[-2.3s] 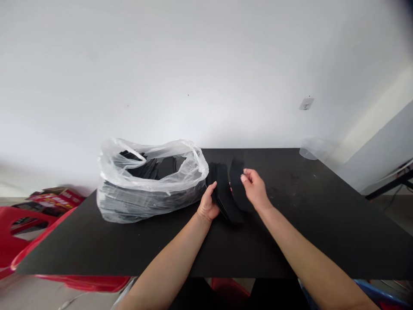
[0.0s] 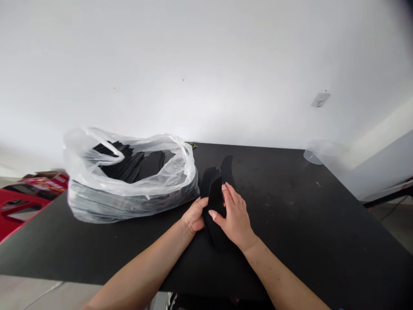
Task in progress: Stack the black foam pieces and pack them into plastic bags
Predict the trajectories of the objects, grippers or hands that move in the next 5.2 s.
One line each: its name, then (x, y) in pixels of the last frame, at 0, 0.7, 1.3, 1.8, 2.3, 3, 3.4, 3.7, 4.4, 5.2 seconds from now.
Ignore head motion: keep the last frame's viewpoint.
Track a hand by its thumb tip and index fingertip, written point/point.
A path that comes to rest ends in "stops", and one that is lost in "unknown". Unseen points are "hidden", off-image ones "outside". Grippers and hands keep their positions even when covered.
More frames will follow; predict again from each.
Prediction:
thick stack of curved black foam pieces: (215, 209) (215, 220) (213, 207) (214, 205) (215, 209) (217, 210) (216, 212) (216, 208) stops
curved black foam piece: hidden (225, 220) (227, 176) (227, 166) stops
curved black foam piece: hidden hidden hidden hidden (231, 202) (227, 207) (227, 208) (224, 205) (229, 202) (221, 200)
left hand: (215, 200)/(218, 194) (216, 198)/(216, 200) (205, 187)/(218, 189) (210, 189)/(220, 189) (206, 188)/(221, 190) (218, 196)/(222, 195) (216, 196)/(222, 196) stops
right hand: (213, 211)/(223, 186) (229, 197)/(228, 196) (226, 166)/(228, 159) (217, 204)/(222, 187) (235, 196)/(238, 197) (228, 196)/(230, 192) (232, 194)/(230, 188) (229, 197)/(227, 189) (237, 190)/(237, 184) (223, 194)/(224, 193)

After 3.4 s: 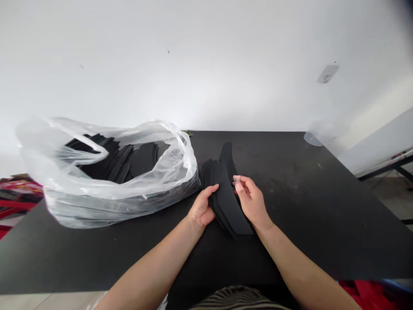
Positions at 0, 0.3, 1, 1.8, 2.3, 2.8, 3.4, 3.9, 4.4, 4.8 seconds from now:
thick stack of curved black foam pieces: (221, 203) (220, 199) (219, 196) (218, 198) (217, 195) (217, 197) (222, 199) (244, 196) (246, 198) (247, 195)
curved black foam piece: (232, 198) (228, 195) (233, 192) (225, 191) (233, 166) (228, 162) stops
left hand: (219, 187)/(226, 186) (219, 186)/(222, 183) (215, 185)/(222, 185) (218, 186)/(220, 183) (207, 178)/(224, 182) (209, 178)/(223, 178) (215, 185)/(229, 180) (233, 201)/(223, 172) (237, 207)/(236, 180) (235, 201)/(234, 176)
right hand: (237, 184)/(234, 177) (235, 188)/(231, 179) (242, 179)/(242, 173) (228, 185)/(228, 184) (236, 155)/(237, 157) (223, 190)/(223, 181) (228, 218)/(229, 199) (269, 214)/(271, 208) (269, 212)/(268, 204) (271, 207)/(268, 197)

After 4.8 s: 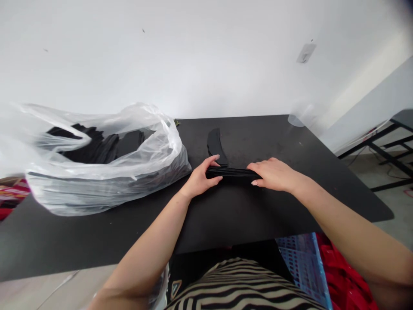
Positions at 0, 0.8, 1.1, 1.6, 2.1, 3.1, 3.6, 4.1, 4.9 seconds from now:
thick stack of curved black foam pieces: (233, 173) (245, 174) (241, 174) (242, 176) (242, 175) (246, 186) (233, 182) (237, 176) (240, 172)
left hand: (221, 178)/(219, 157) (223, 177)/(224, 168) (221, 177)/(222, 166) (219, 180)/(220, 163) (220, 179)/(221, 169) (221, 187)/(233, 178) (223, 194)/(229, 160) (225, 183)/(228, 174) (228, 182)/(228, 168)

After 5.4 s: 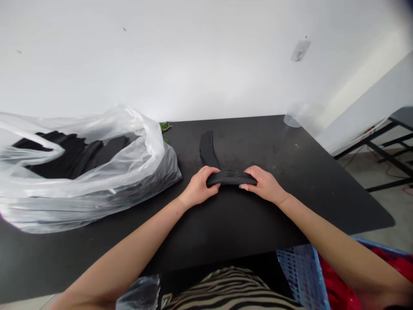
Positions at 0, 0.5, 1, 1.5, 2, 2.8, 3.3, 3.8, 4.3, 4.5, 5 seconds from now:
thick stack of curved black foam pieces: (231, 177) (231, 178) (228, 183) (225, 182) (212, 192) (219, 229) (219, 228) (228, 238) (224, 240) stops
left hand: (218, 186)/(220, 174) (221, 186)/(220, 176) (218, 192)/(217, 181) (212, 193)/(210, 176) (188, 188)/(204, 198) (191, 228)/(197, 202) (202, 225)/(209, 204) (211, 230)/(216, 223) (179, 190)/(210, 185) (184, 185)/(211, 186) (191, 183)/(210, 191)
right hand: (242, 187)/(245, 176) (240, 187)/(243, 176) (239, 190)/(236, 179) (240, 191)/(238, 179) (239, 192)/(221, 187) (249, 231)/(236, 200) (224, 244)/(218, 213) (226, 236)/(219, 250) (222, 235)/(215, 255) (221, 235)/(215, 253) (216, 237)/(218, 258)

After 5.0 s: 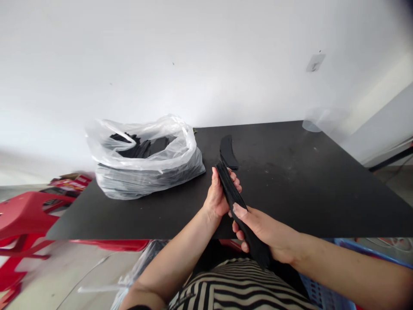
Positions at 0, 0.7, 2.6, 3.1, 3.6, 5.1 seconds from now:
thick stack of curved black foam pieces: (239, 210) (237, 202) (226, 155) stops
left hand: (215, 166)/(229, 173) (218, 170)/(234, 173) (192, 186)/(199, 168) (140, 188)/(146, 184) (146, 185)/(146, 179) (151, 184)/(150, 171)

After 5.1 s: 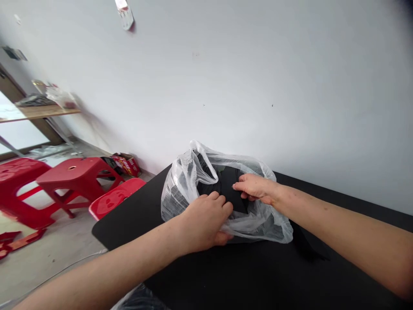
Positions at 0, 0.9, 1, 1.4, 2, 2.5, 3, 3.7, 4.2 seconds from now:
thin stack of curved black foam pieces: (230, 189) outside outside outside outside outside outside outside outside
left hand: (230, 239)/(229, 215) outside outside outside/(373, 309) outside outside outside outside outside
right hand: (233, 188)/(240, 188) outside outside outside outside outside outside/(407, 290) outside outside/(386, 292)

